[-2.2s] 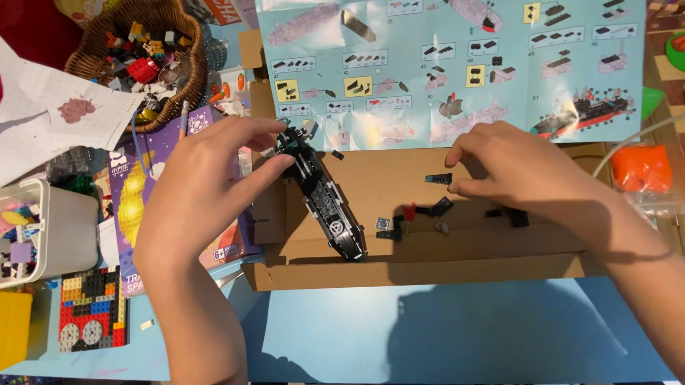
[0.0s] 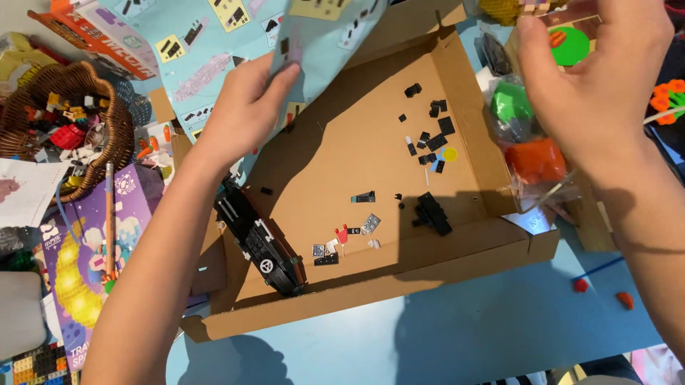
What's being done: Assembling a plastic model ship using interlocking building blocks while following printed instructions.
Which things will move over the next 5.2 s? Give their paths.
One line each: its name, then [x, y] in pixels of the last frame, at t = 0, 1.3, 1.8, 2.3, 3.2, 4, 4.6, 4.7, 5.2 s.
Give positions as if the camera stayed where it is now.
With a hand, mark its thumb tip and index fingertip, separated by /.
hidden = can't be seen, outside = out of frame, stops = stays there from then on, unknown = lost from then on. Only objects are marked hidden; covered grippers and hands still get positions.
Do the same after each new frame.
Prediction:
light blue instruction sheet: [252, 53] [324, 35] [341, 54] [354, 68] [328, 53] [313, 70] [303, 75] [303, 75] [310, 84]
small black brick: [267, 191] [267, 191] [267, 191] [267, 191] hidden [268, 151] [296, 187] [306, 202] [306, 202]
left hand: [291, 68]/[277, 89] [125, 154]/[136, 133] [132, 169]/[141, 152] [165, 176]/[170, 157] [261, 205]/[271, 195] [234, 155]/[233, 140] [269, 190]/[280, 187] [271, 198]/[291, 196] [182, 172]/[188, 155]
right hand: [525, 18]/[528, 11] [439, 37]/[439, 18] unknown

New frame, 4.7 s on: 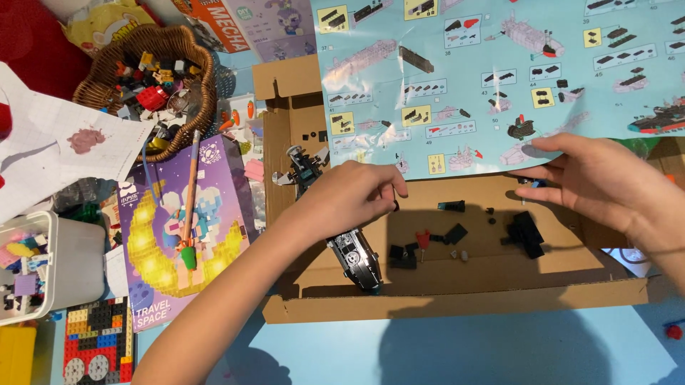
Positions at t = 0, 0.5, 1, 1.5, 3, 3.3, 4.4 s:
light blue instruction sheet: [498, 77] [471, 86] [414, 103] stops
left hand: [380, 198]/[399, 198] [316, 158]/[324, 141] [230, 131]/[232, 117] [246, 138]/[250, 128] [310, 125]/[313, 129] [310, 127]/[313, 131] [310, 132]/[315, 138]
right hand: [534, 140]/[542, 146] [538, 147]/[527, 181] [540, 169]/[521, 202] [522, 154]/[507, 174] [512, 225]/[519, 191] [507, 216]/[507, 194] [484, 215]/[481, 186]

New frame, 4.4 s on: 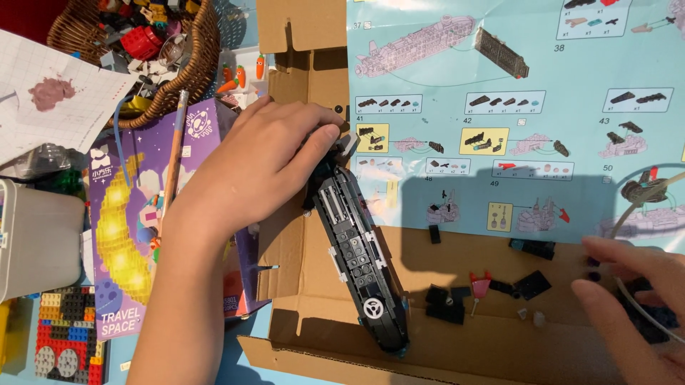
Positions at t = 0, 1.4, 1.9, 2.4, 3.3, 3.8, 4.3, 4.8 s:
small black brick: [435, 233] [435, 233] [435, 233] [435, 233] [435, 233] [437, 232] [439, 232] [482, 225]
left hand: [330, 129]/[340, 135] [344, 138]/[363, 127] [339, 141]/[367, 118] [336, 143]/[365, 113] [340, 153]/[360, 111] [339, 147]/[362, 112] stops
right hand: [586, 287]/[589, 238] [560, 286]/[577, 229] unknown

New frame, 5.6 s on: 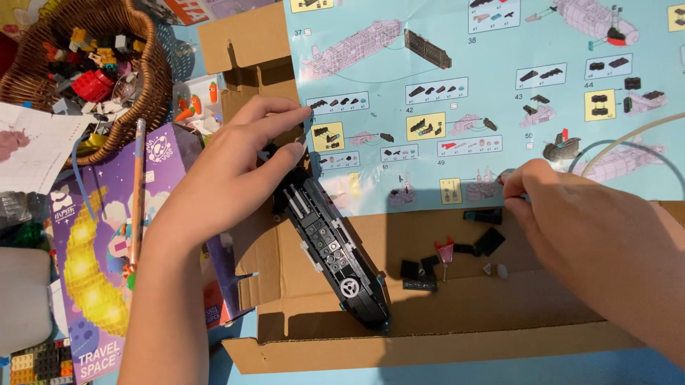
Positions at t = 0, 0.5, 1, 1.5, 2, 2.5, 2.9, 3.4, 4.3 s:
small black brick: [503, 182] [505, 174] [599, 169] [652, 179] [616, 201] [556, 234] [562, 251] [562, 241] [563, 211]
black and teal wedge-shaped block assembly: [483, 216] [483, 216] [483, 216] [497, 212] [578, 228] [544, 239] [553, 256] [557, 249] [540, 253]
left hand: [295, 145]/[311, 110] [272, 140]/[271, 91] [486, 240]/[489, 200] [482, 211]/[479, 200] [558, 228]/[570, 201] [532, 228]/[535, 183] [551, 236]/[552, 204] [555, 231]/[551, 191] [529, 258]/[535, 209]
right hand: [521, 204]/[532, 204] [527, 179]/[529, 182] [613, 150]/[589, 144] [643, 165]/[597, 146] [611, 177]/[581, 180] [554, 220]/[539, 218] [562, 237]/[540, 232] [559, 224]/[544, 212] [558, 190]/[547, 184]

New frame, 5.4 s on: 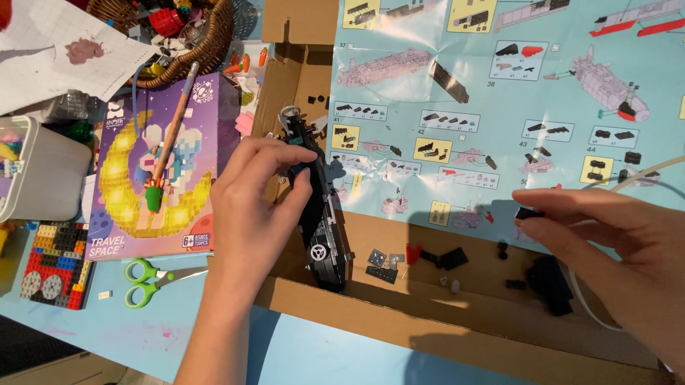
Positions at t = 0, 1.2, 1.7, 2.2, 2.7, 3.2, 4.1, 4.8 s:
small black brick: [527, 215] [497, 236] [481, 238] [481, 237] [470, 247] [486, 234] [463, 253] [458, 249]
black and teal wedge-shaped block assembly: [299, 164] [313, 166] [321, 167] [321, 170] [339, 189] [343, 196] [405, 231] [414, 240]
left hand: [299, 173]/[311, 159] [309, 175]/[317, 159] [311, 178]/[320, 158] [310, 182]/[322, 160] [328, 199]/[343, 180] [337, 206]/[352, 193] [383, 239]/[391, 244] [397, 244]/[396, 242]
right hand: [532, 226]/[518, 198] [507, 245]/[491, 223] [505, 248]/[483, 227] [509, 245]/[475, 222] [484, 258]/[478, 248] [487, 245]/[470, 233] [470, 263]/[460, 254] [463, 261]/[463, 252]

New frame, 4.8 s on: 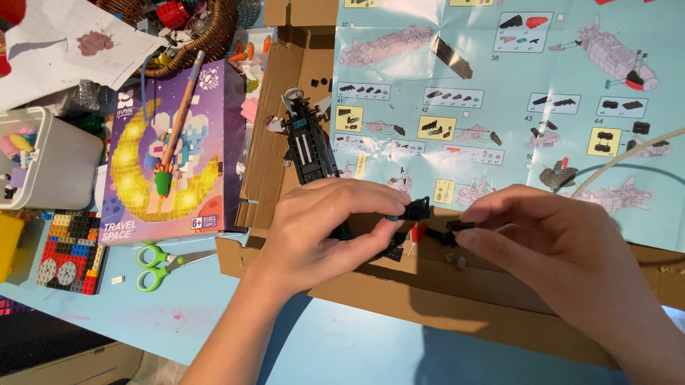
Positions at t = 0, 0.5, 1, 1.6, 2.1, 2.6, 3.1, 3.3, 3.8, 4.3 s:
small black brick: [459, 227] [455, 230] [463, 230] [460, 230] [448, 238] hidden hidden hidden hidden hidden
black and teal wedge-shaped block assembly: [412, 211] [437, 228] [438, 231] [439, 231] [431, 239] [573, 148] [600, 72] [548, 83] [527, 82] [513, 79]
left hand: [396, 217]/[394, 213] [416, 233]/[410, 236] [415, 245]/[407, 255] [419, 248]/[410, 263] [421, 259]/[412, 266] [583, 228]/[605, 191] [346, 38]/[351, 10] [373, 40]/[388, 20] [525, 90]/[545, 60] [512, 86]/[530, 56]
right hand: [464, 238]/[464, 230] [462, 238]/[450, 230] [466, 238]/[466, 235] [465, 236]/[459, 233] [456, 248]/[465, 254] [600, 157]/[606, 142] [630, 81]/[657, 66] [583, 93]/[595, 80] [555, 106]/[565, 91] [545, 106]/[551, 87]

